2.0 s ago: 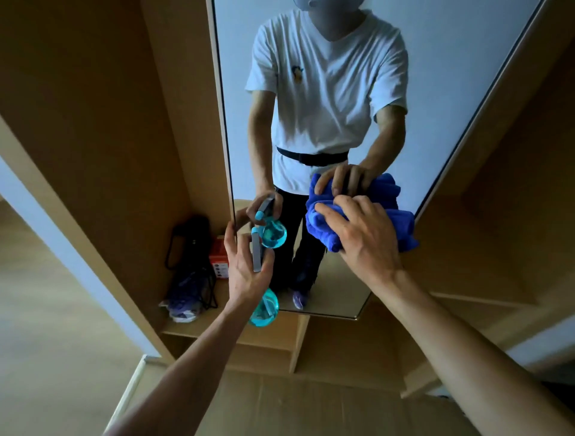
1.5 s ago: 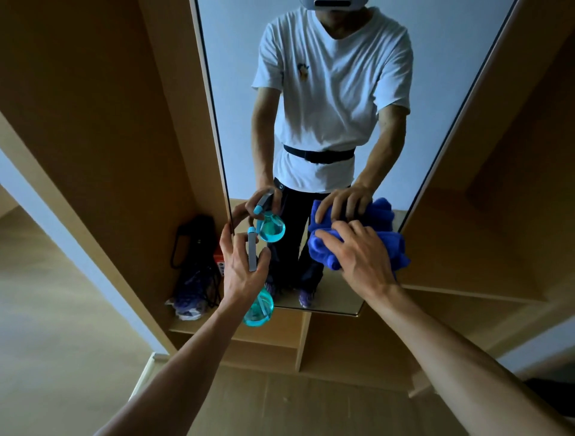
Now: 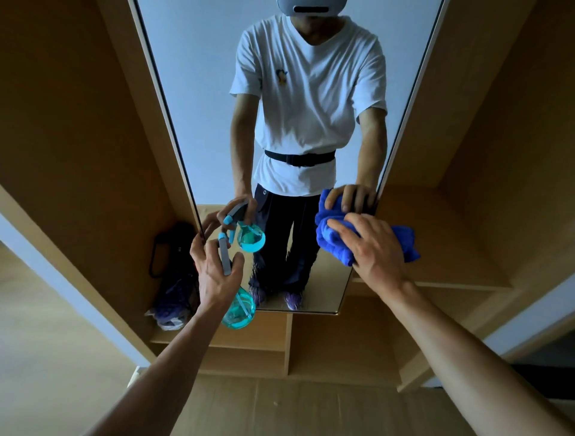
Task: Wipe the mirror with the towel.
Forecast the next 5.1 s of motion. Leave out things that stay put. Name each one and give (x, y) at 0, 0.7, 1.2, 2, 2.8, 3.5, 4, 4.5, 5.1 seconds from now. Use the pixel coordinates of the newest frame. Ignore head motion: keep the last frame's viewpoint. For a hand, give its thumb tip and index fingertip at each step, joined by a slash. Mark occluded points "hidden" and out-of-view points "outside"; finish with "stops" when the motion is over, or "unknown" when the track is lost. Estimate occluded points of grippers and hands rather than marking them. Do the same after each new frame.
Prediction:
blue towel: (364, 241) (361, 239) (347, 241) (204, 241) (348, 249) (303, 248) (227, 254) (207, 264) (229, 262)
teal spray bottle: (234, 290) (223, 287) (216, 284) (193, 287) (217, 290) (202, 291) (191, 290) (185, 291) (193, 301)
left hand: (240, 256)/(226, 246) (234, 250)/(218, 243) (224, 251)/(211, 244) (198, 250)/(193, 240) (223, 260)/(208, 239) (206, 261)/(197, 249) (196, 258)/(193, 248) (190, 260)/(189, 253) (196, 274)/(196, 260)
right hand: (351, 246)/(336, 218) (370, 238)/(377, 216) (352, 231)/(357, 221) (204, 241)/(217, 224) (356, 247)/(358, 235) (309, 244)/(311, 239) (230, 250)/(237, 234) (204, 255)/(213, 236) (217, 268)/(213, 243)

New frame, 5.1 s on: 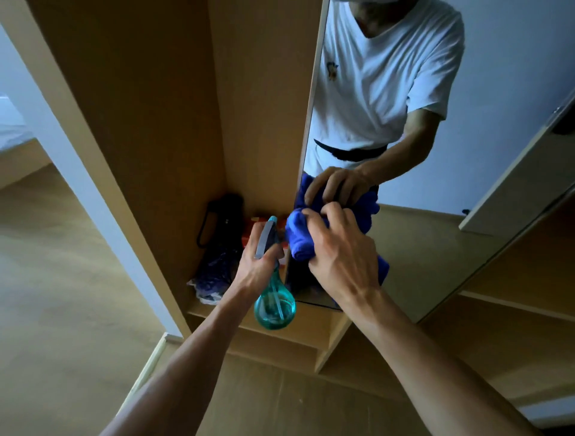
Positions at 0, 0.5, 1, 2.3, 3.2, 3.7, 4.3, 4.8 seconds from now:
blue towel: (328, 245) (325, 259) (329, 255) (329, 273) (331, 273) (375, 237) (363, 280) (408, 256)
teal spray bottle: (274, 283) (271, 283) (274, 276) (277, 284) (277, 296) (282, 304) (290, 308) (296, 296)
left hand: (282, 252)/(281, 235) (278, 253)/(277, 242) (284, 250)/(283, 237) (280, 263)/(283, 244) (287, 274)/(286, 261) (301, 288)/(295, 265) (308, 288)/(305, 270) (313, 268)/(307, 258)
right hand: (311, 248)/(312, 217) (310, 261)/(305, 235) (313, 249)/(311, 236) (310, 268)/(293, 255) (313, 272)/(300, 257) (359, 230)/(354, 211) (347, 275)/(331, 261) (394, 247)/(388, 238)

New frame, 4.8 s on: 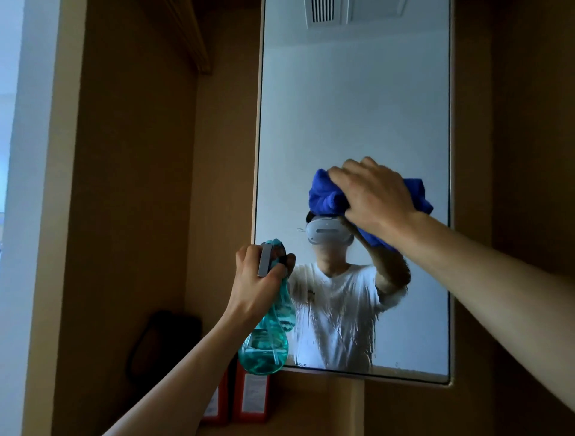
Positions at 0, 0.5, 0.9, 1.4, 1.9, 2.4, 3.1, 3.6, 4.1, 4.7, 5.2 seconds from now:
blue towel: (367, 200) (368, 269) (397, 213) (399, 288) (431, 214) (442, 293) (428, 298) (439, 257) (401, 256) (257, 253) (297, 261)
teal spray bottle: (264, 322) (271, 328) (273, 328) (275, 333) (277, 332) (275, 334) (269, 336) (266, 333) (255, 331) (239, 328) (247, 333)
left hand: (281, 265)/(273, 257) (287, 271)/(278, 265) (293, 268)/(280, 263) (289, 278)/(281, 268) (293, 277)/(282, 267) (287, 276)/(276, 267) (284, 278)/(274, 268) (283, 274)/(274, 255) (266, 276)/(262, 265) (245, 255)/(246, 258) (257, 257)/(251, 263)
right hand: (352, 197)/(341, 183) (356, 273)/(333, 255) (385, 210)/(366, 184) (380, 291)/(363, 270) (419, 213)/(398, 188) (430, 298)/(411, 267) (430, 287)/(424, 260) (454, 242)/(469, 217) (412, 241)/(426, 213) (270, 237)/(273, 226) (309, 243)/(311, 223)

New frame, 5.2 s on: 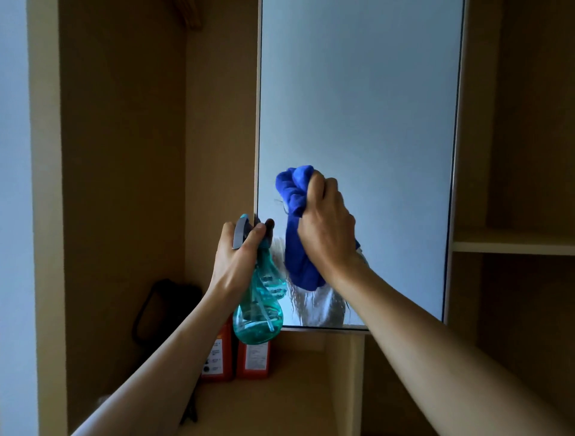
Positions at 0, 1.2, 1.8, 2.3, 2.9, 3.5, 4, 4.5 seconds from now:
blue towel: (303, 225) (373, 231) (310, 237) (297, 276) (303, 274) (296, 327) (334, 267) (323, 325)
teal spray bottle: (255, 293) (255, 307) (249, 334) (245, 356) (232, 369) (232, 371) (252, 374) (252, 379)
left hand: (264, 219)/(257, 227) (263, 237)/(259, 235) unknown
right hand: (314, 206)/(316, 187) (380, 216)/(383, 190) (305, 238)/(286, 215) (286, 272)/(268, 255) (295, 282)/(271, 257) (268, 323)/(253, 309) (324, 275)/(300, 248) (303, 332)/(282, 309)

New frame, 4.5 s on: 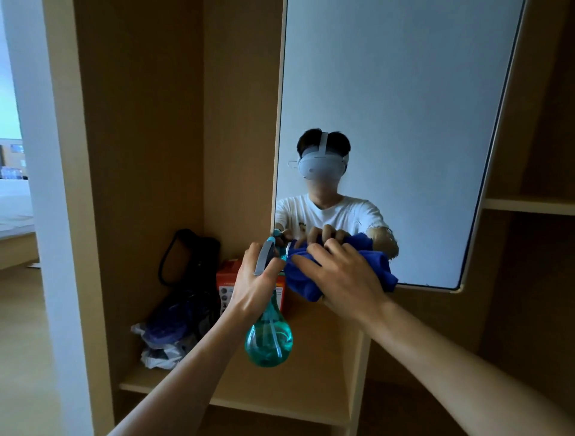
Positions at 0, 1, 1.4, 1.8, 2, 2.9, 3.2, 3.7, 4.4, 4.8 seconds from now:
blue towel: (338, 273) (375, 267) (414, 201) (406, 284) (411, 272) (429, 283) (444, 245) (457, 254) (296, 237) (287, 229)
teal spray bottle: (269, 315) (285, 308) (294, 296) (297, 306) (300, 311) (297, 310) (293, 306) (289, 307) (274, 303) (276, 304)
left hand: (286, 259)/(277, 262) (303, 256)/(292, 243) (310, 247)/(297, 238) (314, 259)/(300, 251) (315, 263)/(301, 254) (311, 264)/(297, 255) (308, 259)/(291, 250) (302, 259)/(285, 252) (276, 236)/(266, 245) (275, 230)/(267, 245)
right hand: (318, 279)/(298, 256) (358, 267)/(335, 250) (401, 206)/(379, 178) (390, 292)/(368, 268) (395, 272)/(368, 256) (416, 291)/(396, 263) (448, 233)/(443, 194) (471, 240)/(486, 223) (303, 222)/(313, 202) (286, 220)/(300, 193)

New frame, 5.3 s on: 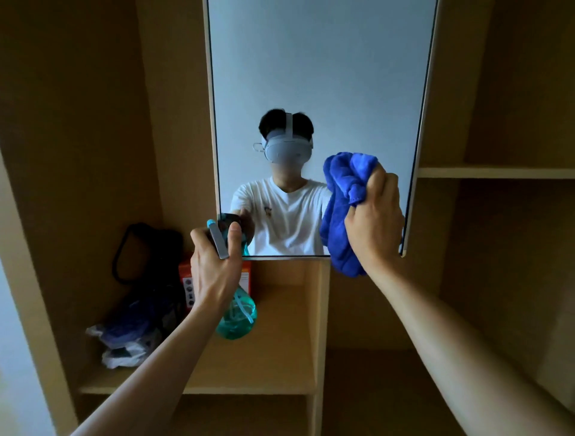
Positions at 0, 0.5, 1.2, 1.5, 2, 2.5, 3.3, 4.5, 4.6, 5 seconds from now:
blue towel: (350, 209) (404, 235) (383, 261) (348, 269) (250, 278) (264, 282) (399, 283) (349, 288) (345, 282) (323, 288)
teal spray bottle: (231, 291) (225, 299) (224, 298) (218, 298) (198, 301) (204, 302) (224, 303) (235, 308) (233, 307) (220, 302)
left hand: (232, 223)/(219, 236) (230, 236)/(216, 246) (223, 235)/(214, 243) (216, 235)/(210, 242) (210, 229)/(210, 241) (215, 231)/(213, 243) (228, 239)/(220, 248) (248, 247)/(233, 246) (243, 246)/(230, 248) (229, 240)/(216, 251)
right hand: (363, 201)/(372, 174) (410, 228)/(409, 200) (371, 273)/(365, 238) (334, 274)/(329, 245) (222, 284)/(221, 258) (243, 291)/(240, 269) (385, 287)/(379, 264) (366, 263)/(369, 266) (363, 264)/(366, 263) (346, 270)/(349, 263)

